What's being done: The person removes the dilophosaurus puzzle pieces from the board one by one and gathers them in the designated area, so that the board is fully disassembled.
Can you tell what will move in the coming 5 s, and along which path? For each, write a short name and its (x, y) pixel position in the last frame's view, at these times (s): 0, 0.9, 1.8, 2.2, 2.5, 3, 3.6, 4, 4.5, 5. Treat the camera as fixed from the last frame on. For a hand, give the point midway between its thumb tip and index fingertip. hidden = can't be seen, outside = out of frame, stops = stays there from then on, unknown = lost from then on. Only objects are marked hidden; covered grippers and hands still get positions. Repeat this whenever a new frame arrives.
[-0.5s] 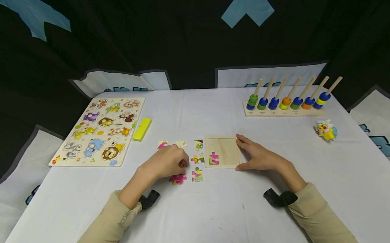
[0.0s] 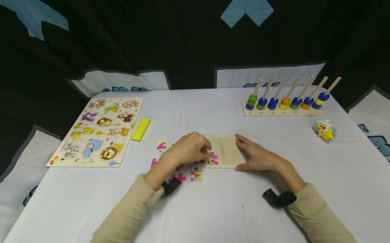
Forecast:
pink and green jigsaw corner piece: (213, 159) (214, 159) (215, 158) (216, 156) (216, 154) (214, 156) (202, 145) (185, 147) (166, 160) (154, 177)
left hand: (204, 154) (207, 160) (210, 160) (214, 156) (212, 154) (207, 156) (196, 147) (181, 148) (161, 158) (149, 175)

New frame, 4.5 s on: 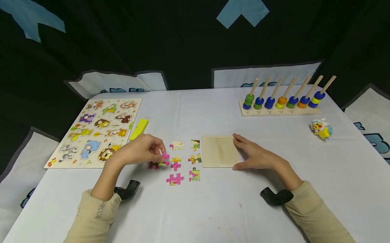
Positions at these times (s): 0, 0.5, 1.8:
pink and green jigsaw corner piece: (164, 160) (152, 177) hidden
left hand: (159, 158) (147, 175) unknown

